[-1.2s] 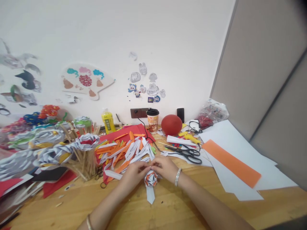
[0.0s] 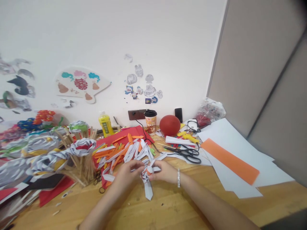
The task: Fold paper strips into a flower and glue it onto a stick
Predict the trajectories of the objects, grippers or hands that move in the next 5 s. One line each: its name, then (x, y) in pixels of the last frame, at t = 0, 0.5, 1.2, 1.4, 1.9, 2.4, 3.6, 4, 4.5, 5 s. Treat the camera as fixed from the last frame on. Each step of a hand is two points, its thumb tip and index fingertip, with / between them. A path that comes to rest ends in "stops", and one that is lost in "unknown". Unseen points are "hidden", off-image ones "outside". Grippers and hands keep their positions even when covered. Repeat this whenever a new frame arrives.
white and orange paper flower: (146, 173) (146, 173) (146, 191) (144, 187) (146, 184) (149, 185) (149, 186) (149, 177) (150, 182) (149, 185)
left hand: (145, 167)/(146, 168) (146, 166)/(147, 168) (149, 169)/(149, 173) (145, 164)/(145, 172) (149, 171)/(147, 174) (150, 171)/(150, 174) (141, 180)/(145, 179) (144, 172)/(146, 170) (148, 169)/(149, 167) (150, 174)/(146, 173)
right hand: (148, 180)/(147, 170) (149, 179)/(146, 170) (147, 178)/(148, 181) (148, 178)/(150, 180) (148, 175)/(146, 173) (147, 173)/(152, 171) (151, 176)/(146, 179) (152, 169)/(152, 164) (148, 171)/(151, 167) (148, 176)/(152, 171)

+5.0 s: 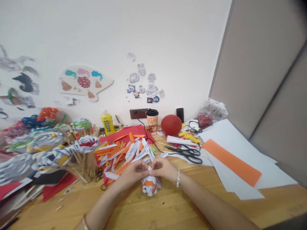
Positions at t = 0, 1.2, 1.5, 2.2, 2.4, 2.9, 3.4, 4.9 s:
white and orange paper flower: (151, 183) (153, 193) (153, 192) (150, 191) (149, 192) (148, 184) (147, 174) (147, 174)
left hand: (152, 172)/(148, 172) (152, 180)/(149, 181) (152, 179)/(149, 182) (151, 179)/(148, 184) (151, 177)/(148, 182) (151, 172)/(148, 178) (147, 160)/(152, 168) (148, 163)/(149, 168)
right hand: (149, 175)/(153, 170) (150, 183)/(153, 175) (150, 182)/(154, 175) (150, 182)/(154, 175) (151, 181)/(154, 174) (152, 176)/(150, 173) (152, 168)/(150, 167) (154, 162)/(153, 163)

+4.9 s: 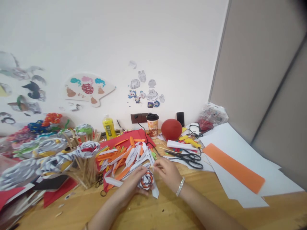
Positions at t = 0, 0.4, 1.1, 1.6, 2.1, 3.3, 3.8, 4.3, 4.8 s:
white and orange paper flower: (147, 180) (148, 185) (147, 186) (148, 188) (149, 188) (148, 191) (150, 183) (151, 182) (150, 176)
left hand: (148, 168)/(149, 174) (147, 169)/(153, 180) (151, 174)/(150, 176) (150, 175)/(149, 178) (150, 172)/(148, 180) (148, 181)/(147, 183) (152, 185)/(153, 176) (152, 183)/(153, 175) (151, 174)/(151, 168)
right hand: (154, 167)/(153, 169) (149, 173)/(149, 175) (151, 173)/(150, 173) (151, 172)/(150, 171) (149, 175)/(148, 178) (148, 178)/(146, 180) (152, 179)/(148, 180) (159, 164)/(156, 164) (154, 169)/(153, 170)

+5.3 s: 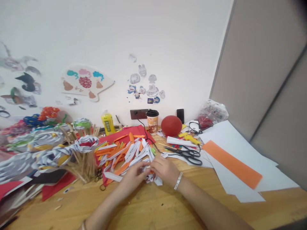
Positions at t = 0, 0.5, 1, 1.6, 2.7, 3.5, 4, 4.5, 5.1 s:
white and orange paper flower: (151, 174) (149, 182) (150, 181) (148, 184) (149, 177) (146, 172) (148, 164) (148, 167) (143, 171)
left hand: (151, 170)/(153, 166) (149, 170)/(149, 174) (150, 171)/(151, 176) (148, 175)/(151, 179) (149, 187)/(150, 159) (153, 181)/(142, 149) (149, 173)/(146, 153) unknown
right hand: (151, 167)/(150, 170) (150, 169)/(149, 170) (151, 170)/(150, 171) (149, 171)/(150, 173) (154, 191)/(149, 170) (148, 181)/(145, 171) (155, 162)/(147, 163) (155, 165)/(147, 164) (152, 170)/(147, 177)

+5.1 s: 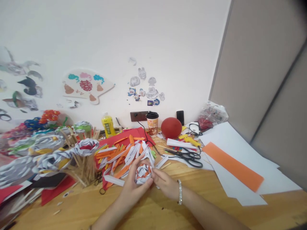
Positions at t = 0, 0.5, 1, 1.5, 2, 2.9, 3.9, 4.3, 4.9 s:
white and orange paper flower: (143, 174) (144, 176) (147, 180) (148, 185) (148, 185) (148, 186) (147, 189) stops
left hand: (150, 176)/(142, 157) (149, 177)/(146, 162) (151, 186)/(150, 159) (151, 194)/(149, 158) (152, 195)/(148, 157) (151, 195)/(149, 158) (149, 201)/(149, 160) (148, 203)/(149, 160) (149, 201)/(150, 159)
right hand: (152, 173)/(148, 180) (153, 174)/(148, 181) (152, 179)/(150, 180) (150, 184)/(153, 184) (150, 185)/(153, 187) (150, 183)/(153, 187) (151, 185)/(154, 189) (149, 190)/(151, 190) (147, 191)/(149, 190)

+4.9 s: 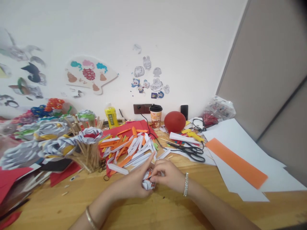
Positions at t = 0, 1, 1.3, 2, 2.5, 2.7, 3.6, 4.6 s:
white and orange paper flower: (148, 180) (148, 170) (148, 169) (148, 169) (147, 172) (144, 158) (149, 159) (150, 163)
left hand: (150, 189)/(152, 151) (153, 173)/(152, 153) (153, 172)/(152, 152) (152, 172)/(150, 152) (150, 176)/(150, 149) (147, 166)/(142, 144) (150, 166)/(148, 147) (149, 157)/(154, 162)
right hand: (148, 181)/(151, 180) (152, 165)/(154, 162) (155, 165)/(155, 166) (155, 162)/(155, 165) (153, 173)/(148, 167) (158, 161)/(155, 151) (157, 166)/(150, 149) (152, 167)/(154, 156)

